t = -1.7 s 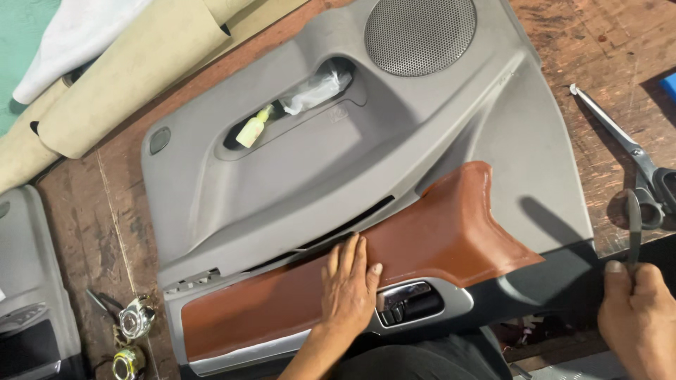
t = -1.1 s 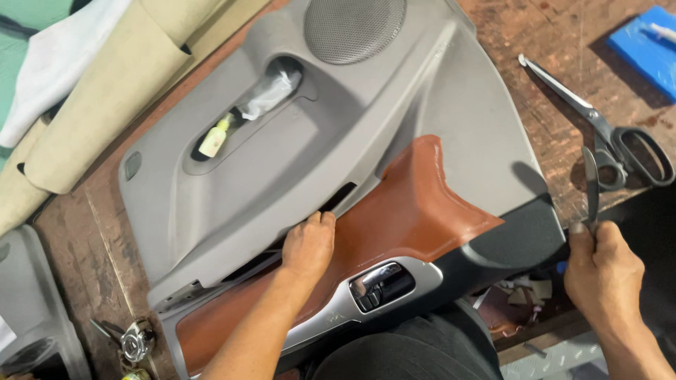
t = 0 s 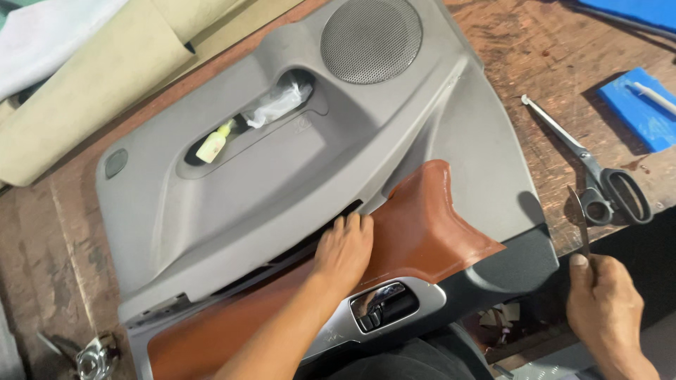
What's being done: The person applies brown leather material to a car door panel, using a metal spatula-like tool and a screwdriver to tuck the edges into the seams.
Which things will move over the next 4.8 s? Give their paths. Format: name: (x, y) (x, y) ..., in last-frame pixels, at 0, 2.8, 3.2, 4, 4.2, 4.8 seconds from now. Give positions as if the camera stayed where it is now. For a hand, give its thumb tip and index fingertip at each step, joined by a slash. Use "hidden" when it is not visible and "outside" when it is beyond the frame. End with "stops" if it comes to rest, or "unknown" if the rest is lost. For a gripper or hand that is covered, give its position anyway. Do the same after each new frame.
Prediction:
metal spatula-like knife: (582, 234) (469, 283) (435, 265) (439, 243) (434, 235) (460, 257)
brown leather piece: (343, 277) (343, 277) (343, 277) (374, 284) (373, 284) (373, 278)
left hand: (365, 234)/(361, 222) (226, 357)/(207, 347) (380, 250)/(392, 247) (417, 204)/(426, 211) (413, 203)/(425, 211) (421, 195)/(429, 210)
right hand: (581, 258)/(587, 269) (468, 315)/(474, 309) (437, 279)/(435, 260) (444, 250)/(445, 250) (434, 242)/(436, 239) (466, 271)/(466, 264)

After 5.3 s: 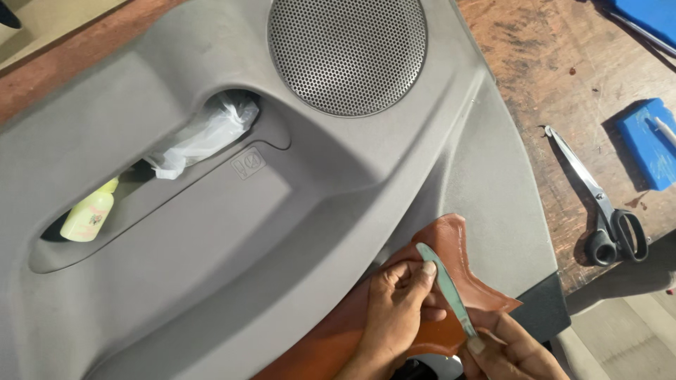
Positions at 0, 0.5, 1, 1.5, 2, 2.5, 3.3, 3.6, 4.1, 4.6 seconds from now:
metal spatula-like knife: (459, 310) (451, 307) (460, 303) (457, 290) (477, 298) (478, 290) (461, 278) (457, 279) (438, 280) (443, 276)
brown leather piece: (354, 332) (348, 334) (351, 324) (352, 315) (359, 316) (361, 317) (337, 310) (332, 312) (323, 309) (316, 315)
left hand: (428, 264)/(435, 281) (420, 251)/(432, 270) (432, 252)/(443, 270) (430, 243)/(437, 262) (446, 242)/(454, 257) (443, 232)/(454, 245) (438, 225)/(443, 229) (439, 224)/(445, 236) (445, 224)/(448, 242) (435, 224)/(426, 243)
right hand: (479, 333)/(468, 313) (461, 322)/(453, 308) (470, 322)/(456, 302) (468, 314)/(458, 301) (501, 323)/(484, 306) (496, 303)/(481, 296) (481, 292)/(464, 286) (472, 288)/(452, 283) (452, 294)/(435, 284) (451, 282)/(443, 282)

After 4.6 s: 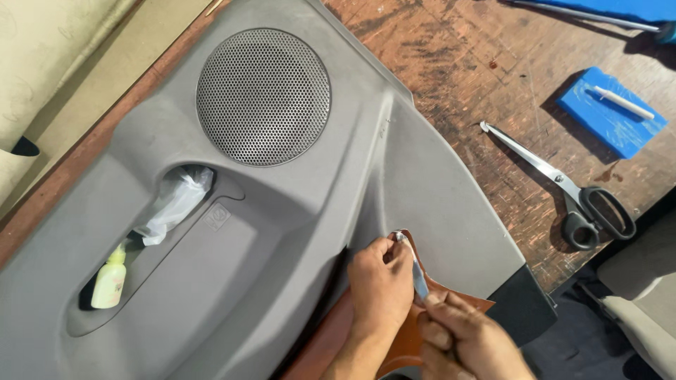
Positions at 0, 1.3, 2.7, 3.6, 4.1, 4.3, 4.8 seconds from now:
metal spatula-like knife: (424, 292) (417, 291) (408, 290) (418, 275) (416, 276) stops
brown leather piece: (333, 343) (330, 336) (329, 336) (326, 331) (325, 333) (325, 333) (325, 326)
left hand: (402, 242)/(401, 262) (408, 223)/(407, 243) (405, 228)/(403, 243) (409, 227)/(400, 247) (411, 224)/(411, 245) (407, 224)/(410, 246) (407, 217)/(409, 243)
right hand: (433, 297)/(423, 298) (417, 272)/(404, 283) (408, 280)/(394, 279) (425, 280)/(415, 295) (419, 276)/(409, 292) (417, 271)/(408, 289) (409, 262)/(405, 284)

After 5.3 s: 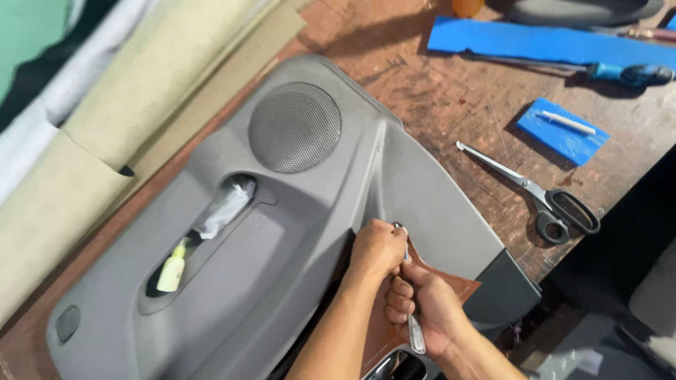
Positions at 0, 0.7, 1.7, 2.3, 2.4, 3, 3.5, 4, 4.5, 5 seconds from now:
metal spatula-like knife: (410, 289) (342, 306) (327, 262) (333, 258) (336, 253) (353, 256) (355, 248) (367, 241) (362, 250) (358, 245)
brown leather piece: (338, 338) outside stops
left hand: (401, 228)/(398, 251) (383, 273)/(371, 284) (319, 263)/(294, 247) (345, 250)/(334, 246) (352, 248)/(344, 249) (382, 246)/(381, 258) (380, 247)/(379, 256) (385, 244)/(385, 256) (382, 249)/(382, 261) (378, 249)/(379, 255)
right hand: (404, 261)/(397, 274) (352, 321)/(336, 332) (355, 266)/(347, 272) (366, 251)/(342, 247) (357, 249)/(326, 236) (287, 247)/(322, 258) (294, 238)/(328, 251) (320, 201)/(352, 222) (304, 232)/(338, 247) (308, 223)/(341, 236)

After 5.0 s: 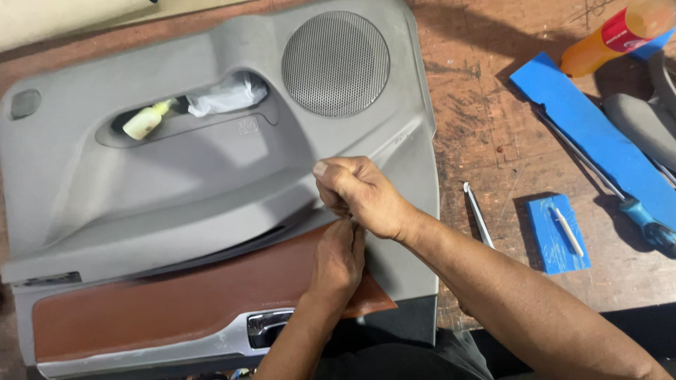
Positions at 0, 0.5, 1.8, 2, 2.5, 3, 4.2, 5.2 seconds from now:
metal spatula-like knife: (350, 214) (344, 217) (339, 228) (340, 234) (342, 227) (335, 228) (333, 234) (328, 243)
left hand: (363, 228)/(358, 234) (364, 229)/(358, 240) (358, 236)/(355, 245) (359, 241)/(353, 249) (355, 236)/(351, 234) (358, 240)/(353, 242) (348, 245)/(346, 252) (352, 251)/(345, 253)
right hand: (322, 166)/(343, 198) (292, 168)/(314, 196) (294, 182)/(318, 214) (295, 190)/(322, 221) (310, 182)/(338, 211) (286, 182)/(315, 210) (306, 197)/(331, 215) (258, 202)/(296, 233)

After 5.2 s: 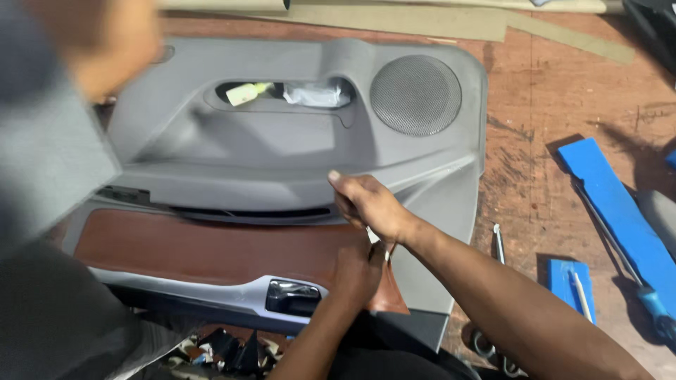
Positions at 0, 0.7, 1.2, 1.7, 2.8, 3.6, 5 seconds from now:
metal spatula-like knife: (370, 230) (368, 228) (370, 231) (353, 249) (369, 282) (338, 283) (337, 299)
left hand: (383, 248)/(374, 250) (379, 242)/(374, 243) (375, 242)/(371, 242) (379, 243)/(375, 239) (385, 276)/(371, 288) (320, 287)/(314, 297) (331, 299)/(323, 304)
right hand: (333, 173)/(353, 208) (348, 174)/(368, 205) (351, 183)/(369, 211) (326, 213)/(348, 236) (337, 281)/(337, 268) (372, 286)/(356, 291) (368, 292)/(356, 292)

